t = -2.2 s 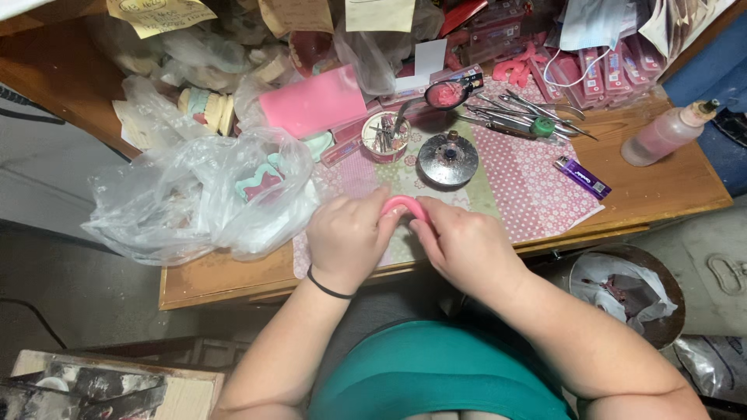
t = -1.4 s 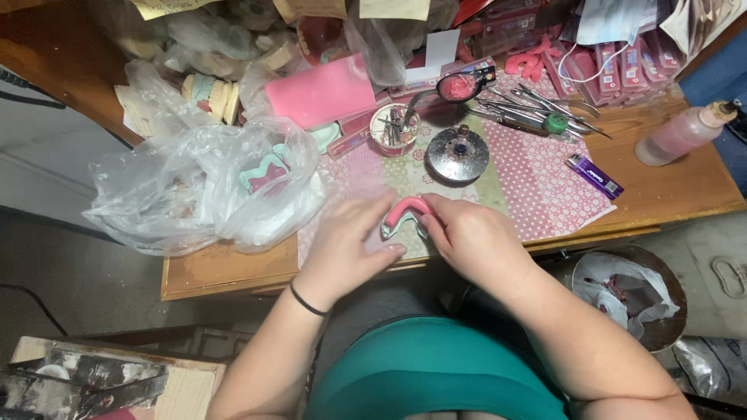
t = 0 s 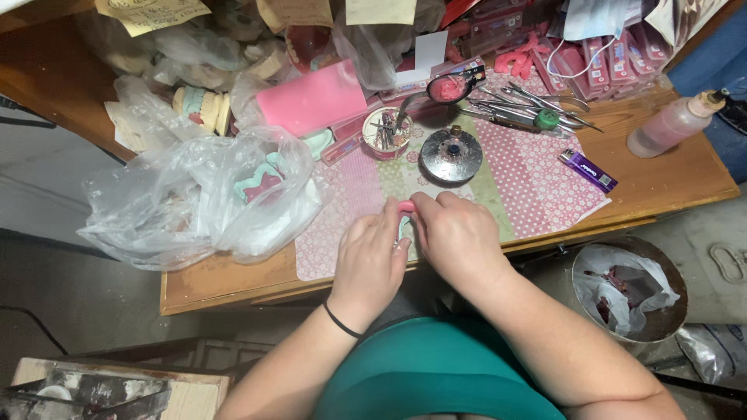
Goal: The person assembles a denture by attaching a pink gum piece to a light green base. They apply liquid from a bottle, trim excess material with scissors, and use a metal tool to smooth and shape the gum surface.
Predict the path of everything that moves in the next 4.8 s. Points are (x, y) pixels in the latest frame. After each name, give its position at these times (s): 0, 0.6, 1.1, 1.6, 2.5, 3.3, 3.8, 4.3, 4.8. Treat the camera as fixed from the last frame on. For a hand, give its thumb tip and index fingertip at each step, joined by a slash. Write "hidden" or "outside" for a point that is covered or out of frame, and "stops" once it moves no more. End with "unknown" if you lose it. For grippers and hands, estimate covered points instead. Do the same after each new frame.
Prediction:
long pink wax strip: (406, 207) (411, 204) (410, 203) (423, 206) (428, 200) (472, 205) stops
light green dental base: (403, 225) (403, 226) (403, 230) (413, 219) (403, 210) (355, 194) stops
left hand: (405, 239)/(396, 198) (408, 241)/(400, 192) (411, 251)/(402, 187) (424, 249)/(409, 192) (408, 237)/(394, 181) (457, 219)/(457, 206) (455, 212)/(452, 210) (454, 219)/(452, 212) (457, 218)/(446, 217)
right hand: (417, 215)/(420, 208) (414, 212)/(429, 209) (416, 210)/(429, 212) (442, 225)/(440, 207) (453, 205)/(454, 199) (502, 169)/(499, 163) (520, 118)/(525, 116) (515, 121)/(523, 114) (557, 146)/(556, 125)

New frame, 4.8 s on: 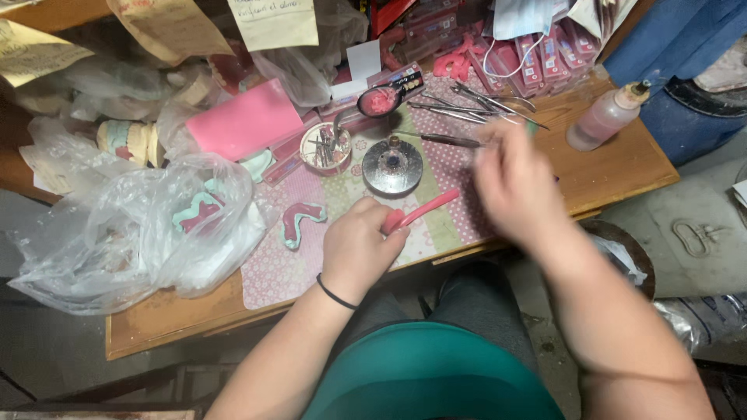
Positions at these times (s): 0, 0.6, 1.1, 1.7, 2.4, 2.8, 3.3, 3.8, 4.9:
long pink wax strip: (418, 211) (423, 210) (420, 212) (396, 220) (382, 226) (382, 237) (401, 216) (396, 210) (420, 148)
flat metal scalpel: (495, 142) (427, 227) (426, 232) (479, 196) (483, 200) stops
left hand: (404, 232)/(393, 231) (412, 227)/(398, 234) (410, 230)/(397, 233) (409, 226)/(404, 213) (404, 233)/(395, 218) (409, 243)/(402, 228) (423, 253)/(404, 195) (424, 249)/(397, 191) (317, 242)/(298, 204)
right hand: (485, 155)/(483, 134) (452, 253)/(441, 236) (452, 258)/(435, 233) (492, 190)/(493, 186) (406, 238)/(401, 217) (407, 245)/(400, 236) (406, 227)/(413, 207) (413, 213)/(412, 195) (418, 174)/(433, 166)

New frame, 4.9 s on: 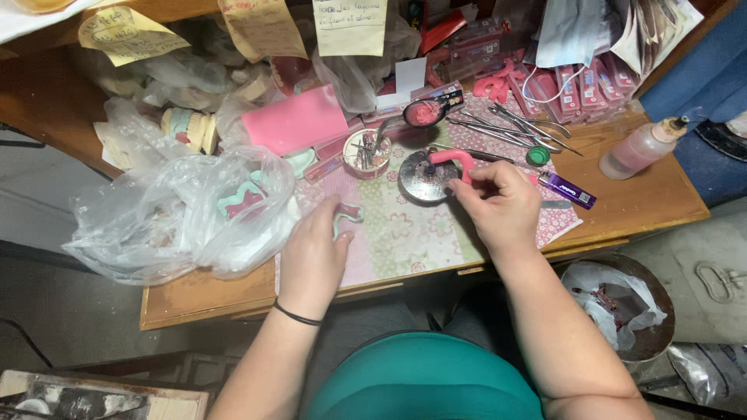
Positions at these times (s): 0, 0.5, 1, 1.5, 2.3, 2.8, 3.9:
long pink wax strip: (459, 156) (430, 161) (418, 155) (422, 160) (402, 207) (406, 210) (410, 213)
light green dental base: (345, 215) (411, 221) (403, 220) (403, 220) (403, 220) (404, 223) (405, 226)
left hand: (349, 237)/(337, 198) (418, 245)/(407, 211) (403, 186)/(410, 173) (405, 191)/(411, 179) (408, 255)/(379, 189) (404, 244)/(393, 207) (405, 240)/(403, 197)
right hand: (454, 181)/(470, 175) (444, 178)/(454, 170) (441, 168)/(444, 157) (446, 175)/(452, 161) (428, 220)/(427, 213) (424, 231)/(421, 221) (417, 233)/(421, 224)

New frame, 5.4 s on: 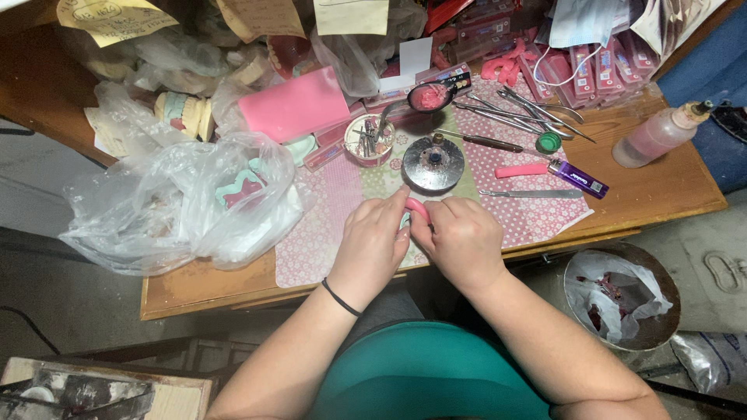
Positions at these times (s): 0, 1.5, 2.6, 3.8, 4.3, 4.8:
long pink wax strip: (416, 207) (406, 205) (406, 205) (403, 226) (430, 221) (380, 189)
light green dental base: (406, 218) (407, 216) (407, 216) (414, 235) (429, 230) (379, 200)
small ladle of pink wax: (428, 97) (428, 97) (436, 123) stops
wooden-handled wax tool: (493, 142) (493, 142) (482, 139) (515, 137) stops
left hand: (405, 231)/(405, 187) (393, 171)/(380, 85) (384, 178)/(392, 94) (383, 263)/(381, 192) (434, 249)/(412, 184) (392, 217)/(361, 164)
right hand: (416, 212)/(428, 206) (435, 192)/(466, 193) (502, 145)/(499, 139) (427, 245)/(454, 236) (455, 228)/(472, 187) (628, 146)/(675, 122)

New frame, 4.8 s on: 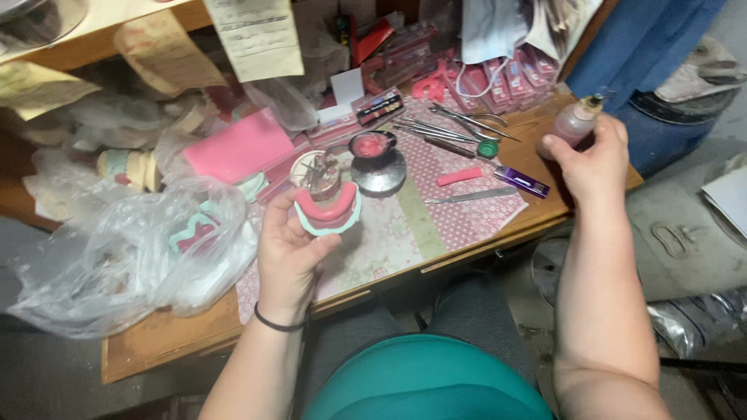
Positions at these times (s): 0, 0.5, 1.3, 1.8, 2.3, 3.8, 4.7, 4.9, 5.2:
long pink wax strip: (327, 213) (310, 204) (315, 205) (317, 209) (320, 208) (328, 213) (296, 208) (295, 205) (250, 213)
light green dental base: (328, 224) (313, 215) (317, 217) (320, 219) (322, 220) (322, 223) (298, 216) (297, 213) (255, 222)
bottle of pink liquid with nozzle: (573, 125) (385, 232) (357, 238) (362, 233) (364, 232) (350, 243) (573, 126) (581, 126) (534, 158)
left hand: (338, 239)/(302, 193) (328, 224)/(275, 196) (333, 228)/(282, 200) (335, 230)/(285, 199) (332, 227)/(287, 194) (338, 234)/(288, 202) (306, 221)/(273, 186) (301, 217)/(266, 183) (250, 230)/(222, 201)
right hand: (547, 141)/(580, 115) (362, 256)/(387, 207) (342, 254)/(359, 218) (349, 251)/(366, 216) (351, 250)/(366, 213) (336, 265)/(354, 219) (545, 141)/(570, 118) (566, 136)/(581, 118) (516, 175)/(509, 167)

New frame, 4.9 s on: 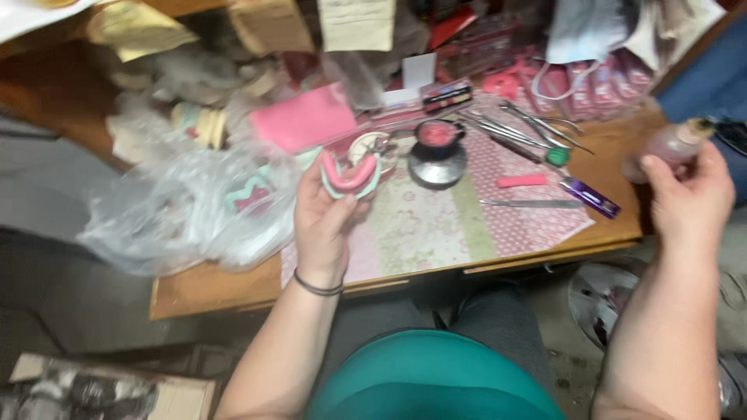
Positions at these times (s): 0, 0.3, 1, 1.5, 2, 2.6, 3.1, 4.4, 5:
long pink wax strip: (349, 183) (303, 186) (257, 196) (259, 212) (328, 223) hidden hidden hidden hidden
light green dental base: (350, 191) (305, 195) (260, 206) (259, 220) (316, 224) (324, 238) (325, 237) stops
bottle of pink liquid with nozzle: (669, 148) (617, 174) stops
left hand: (357, 196)/(328, 157) (306, 201)/(282, 168) (261, 213)/(231, 176) (256, 224)/(236, 177) (315, 236)/(333, 204) (310, 260)/(326, 242) (304, 253)/(324, 248) stops
right hand: (646, 157)/(669, 139) (586, 189)/(581, 180) (298, 331)/(285, 243) (345, 243)/(332, 234) (381, 202)/(370, 193) (380, 237)/(335, 230) (379, 234)/(339, 233) (379, 235)/(337, 227) (376, 230)/(335, 224)

